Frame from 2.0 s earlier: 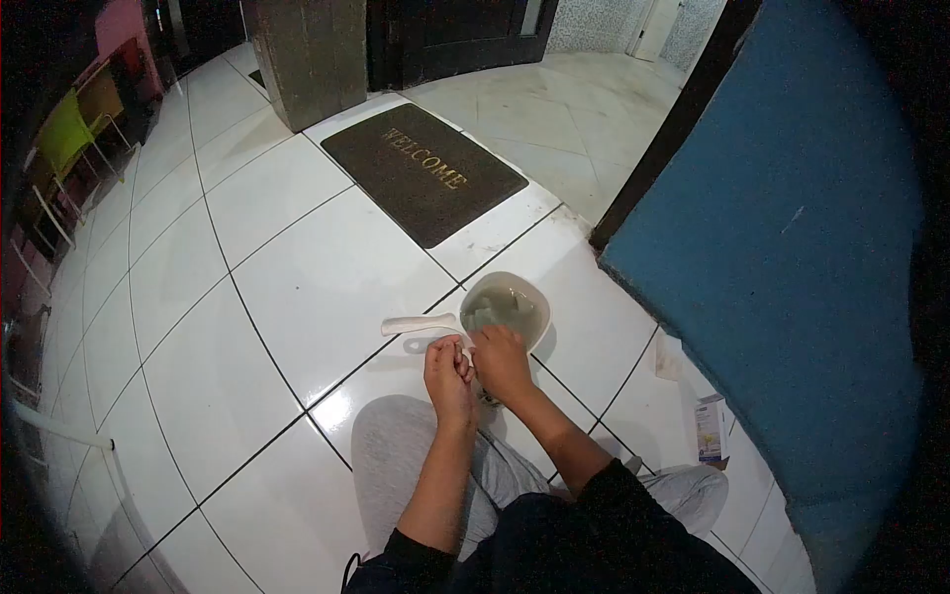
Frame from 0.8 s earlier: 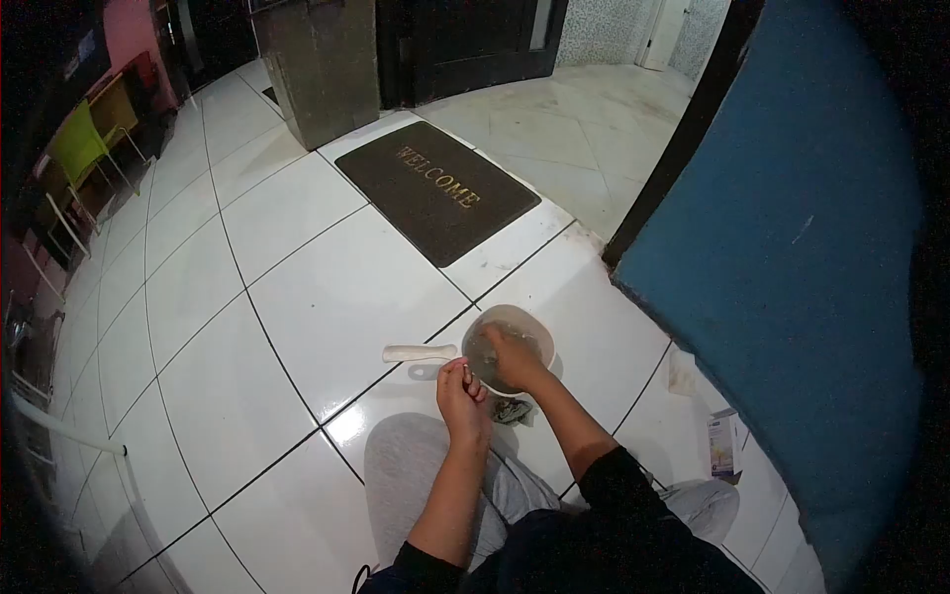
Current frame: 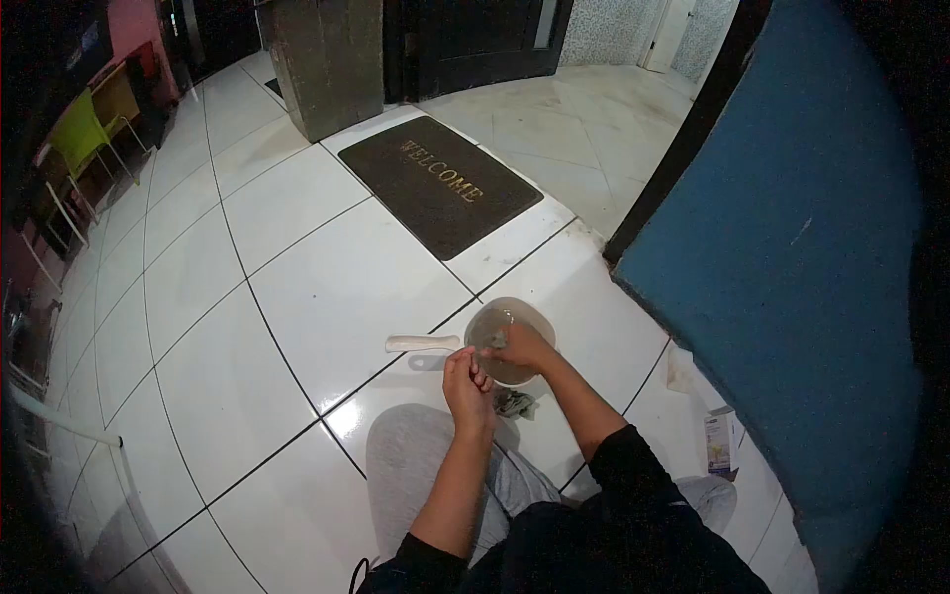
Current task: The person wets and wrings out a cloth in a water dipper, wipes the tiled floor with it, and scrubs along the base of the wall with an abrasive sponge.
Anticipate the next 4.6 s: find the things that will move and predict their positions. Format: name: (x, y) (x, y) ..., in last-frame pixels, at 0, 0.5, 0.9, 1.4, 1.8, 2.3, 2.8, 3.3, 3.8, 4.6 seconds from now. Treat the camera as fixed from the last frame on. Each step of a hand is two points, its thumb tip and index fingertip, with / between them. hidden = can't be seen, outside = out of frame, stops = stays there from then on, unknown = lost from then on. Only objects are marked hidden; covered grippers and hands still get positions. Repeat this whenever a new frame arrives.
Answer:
gray-green cleaning cloth: (497, 340) (508, 327) (513, 322) (516, 331) (530, 351) (593, 419) (609, 438) (596, 460) (619, 430) (602, 461)
left hand: (465, 352)/(471, 350) (465, 352)/(471, 350) (465, 352)/(470, 349) (470, 352)/(477, 349) (520, 370)/(512, 341) (584, 421)/(583, 401) (608, 448)/(615, 416) (601, 440)/(603, 425) (585, 422)/(588, 415) (577, 424)/(580, 395)
right hand: (492, 356)/(495, 336) (498, 313)/(490, 318) (505, 289)/(510, 318) (502, 312)/(501, 333) (541, 345)/(531, 339) (604, 417)/(598, 397) (631, 436)/(636, 413) (619, 438)/(626, 415) (667, 426)/(672, 414) (661, 448)/(680, 408)

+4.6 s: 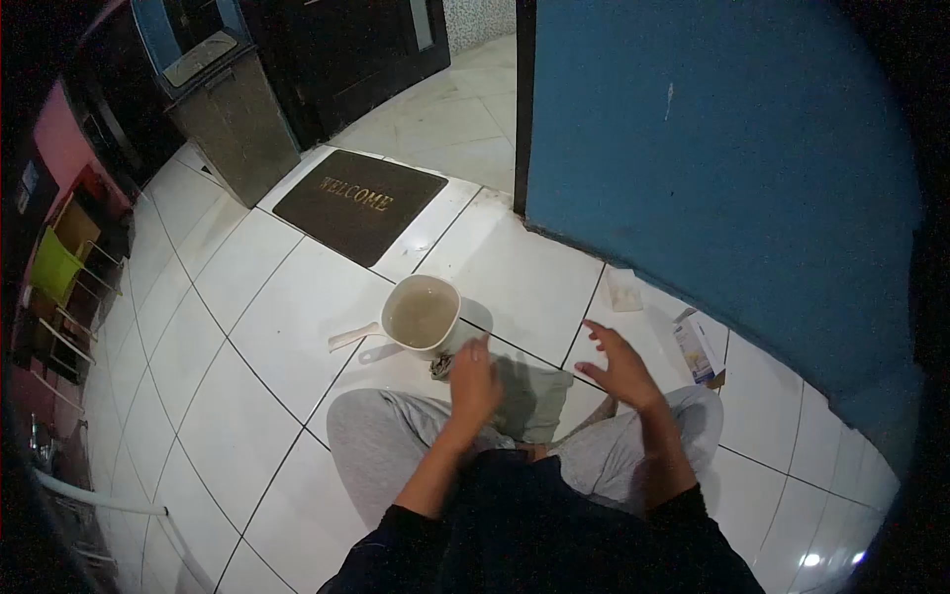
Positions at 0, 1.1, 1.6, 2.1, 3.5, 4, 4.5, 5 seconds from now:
gray-green cleaning cloth: (525, 395) (513, 332) (543, 314) (594, 338) (570, 374) (525, 356) (523, 365) (551, 366)
left hand: (493, 366)/(484, 338) (533, 320)/(513, 290) (562, 323)/(570, 294) (609, 355)/(625, 332) (589, 402)/(606, 381) (546, 366)/(556, 342) (536, 390)/(549, 362) (578, 380)/(584, 353)
right hand: (580, 367)/(589, 322) (614, 341)/(611, 330) (654, 304)/(653, 296) (671, 296)/(669, 291) (668, 304)/(662, 304) (666, 305)/(661, 306) (666, 302)/(658, 303) (659, 294)/(652, 296)

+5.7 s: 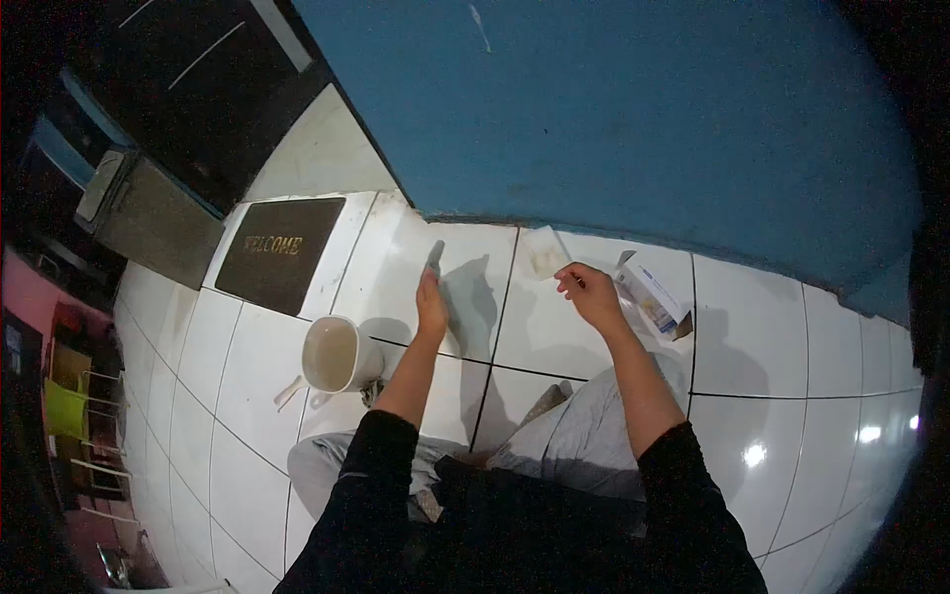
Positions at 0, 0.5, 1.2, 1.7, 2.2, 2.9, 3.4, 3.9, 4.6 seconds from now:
gray-green cleaning cloth: (439, 297) (296, 344) (301, 350) (336, 348) (299, 344) (328, 349) (333, 360) (341, 353) (333, 341)
left hand: (428, 271)/(437, 262) (256, 342)/(275, 313) (294, 347)/(290, 331) (333, 352)/(326, 346) (312, 352)/(303, 345) (314, 355)/(310, 347) (304, 347)/(303, 343) (326, 360)/(329, 358) (333, 358)/(338, 361)
right hand: (563, 275)/(559, 278) (562, 289)/(560, 293) (359, 340)/(351, 322) (337, 347)/(338, 341) (293, 329)/(292, 326) (355, 364)/(352, 357) (341, 376)/(344, 365) (346, 358)/(349, 354) (347, 360)/(352, 356)

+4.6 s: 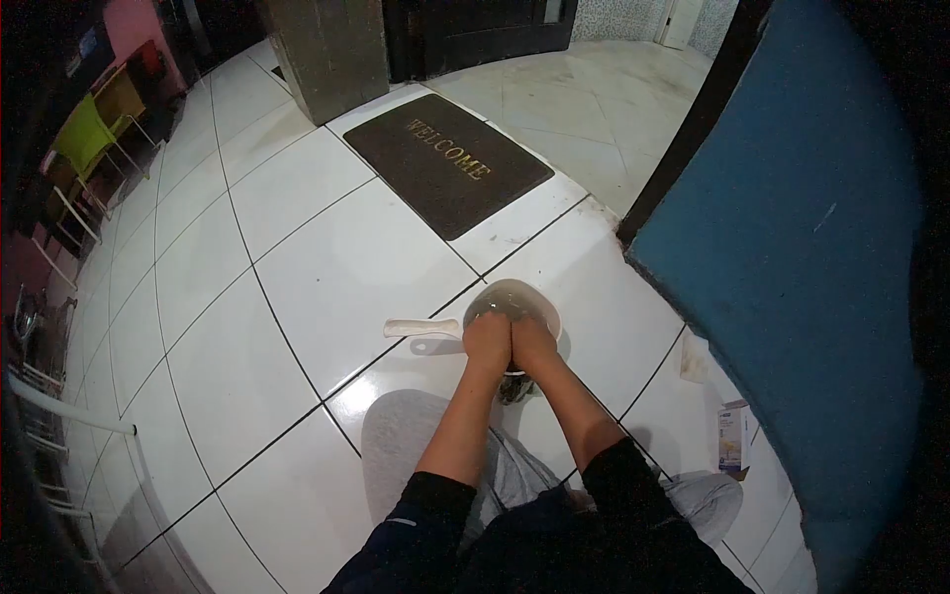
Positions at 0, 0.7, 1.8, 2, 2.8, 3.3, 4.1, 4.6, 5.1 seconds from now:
gray-green cleaning cloth: (508, 309) (509, 320) (511, 330) (511, 330) (512, 335) (526, 340) (646, 447) (646, 473) (655, 464)
left hand: (499, 328)/(498, 332) (499, 317)/(500, 308) (498, 286)/(491, 273) (499, 284)/(493, 275) (503, 285)/(497, 276) (533, 286)/(529, 271) (627, 445)/(629, 432) (638, 465)/(636, 445) (625, 457)/(627, 443)
right hand: (510, 338)/(512, 336) (503, 348)/(510, 332) (511, 325)/(505, 314) (512, 336)/(512, 333) (491, 342)/(508, 341) (511, 338)/(514, 309) (667, 449)/(676, 436) (672, 463)/(677, 449) (702, 459)/(706, 448)

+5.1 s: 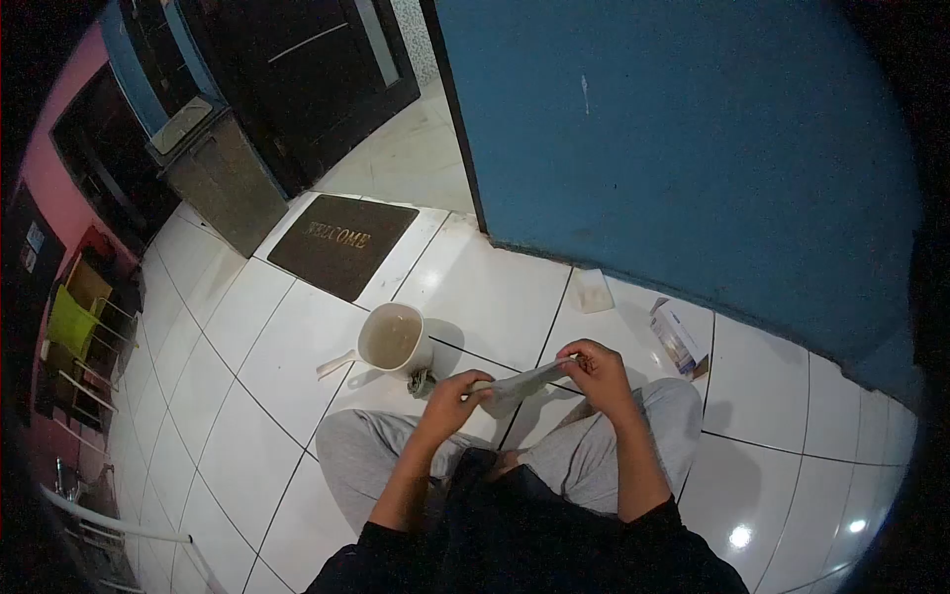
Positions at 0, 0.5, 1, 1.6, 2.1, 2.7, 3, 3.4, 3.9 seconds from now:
gray-green cleaning cloth: (518, 388) (520, 385) (555, 386) (586, 347) (556, 398) (523, 336) (491, 376) (543, 370) (483, 364)
left hand: (487, 392)/(487, 380) (506, 384)/(497, 354) (559, 417)/(581, 396) (596, 362)/(605, 341) (553, 423)/(575, 399) (536, 356)/(538, 329) (504, 398)/(507, 368) (551, 390)/(563, 364) (498, 384)/(496, 354)
right hand: (567, 365)/(565, 354) (567, 307)/(572, 287) (593, 277)/(593, 277) (616, 283)/(612, 286) (603, 273)/(602, 274) (611, 289)/(608, 290) (601, 287)/(598, 287) (594, 286)/(593, 288) (594, 291)/(594, 292)

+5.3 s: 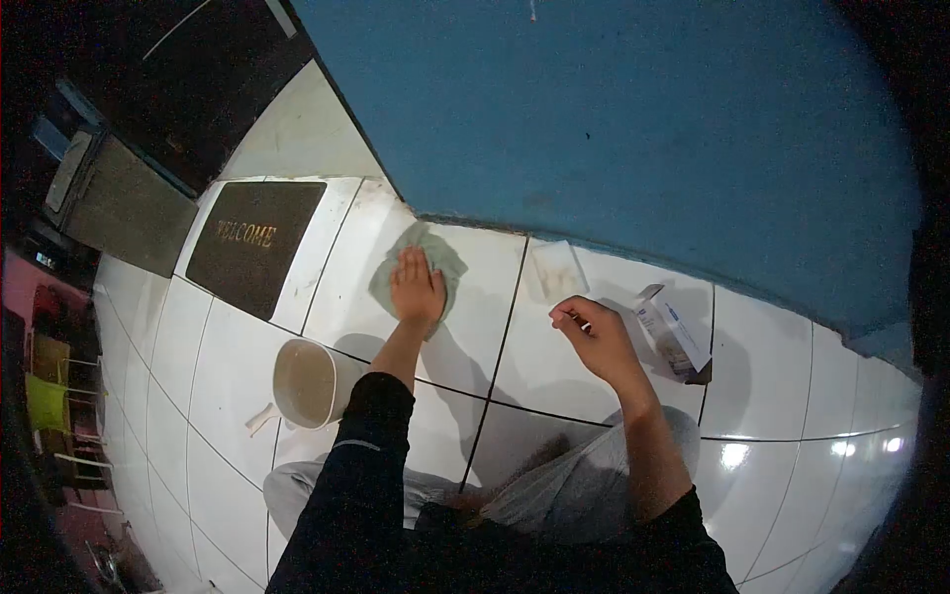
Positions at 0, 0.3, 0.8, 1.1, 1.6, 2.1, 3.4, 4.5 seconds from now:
gray-green cleaning cloth: (417, 276) (368, 309) (423, 389) (492, 405) (461, 302) (438, 394) (421, 455) (284, 384)
left hand: (435, 271)/(416, 247) (382, 294)/(355, 285) (441, 398)/(417, 365) (511, 426)/(516, 389) (480, 312)/(474, 279) (460, 413)/(450, 374) (410, 458)/(418, 439) (266, 393)/(260, 379)
right hand: (557, 316)/(560, 316) (556, 317)/(556, 315) (540, 318)/(540, 316) (534, 318)/(535, 317) (554, 317)/(556, 316) (539, 317)/(540, 316) (505, 394)/(507, 360) (296, 378)/(291, 365)

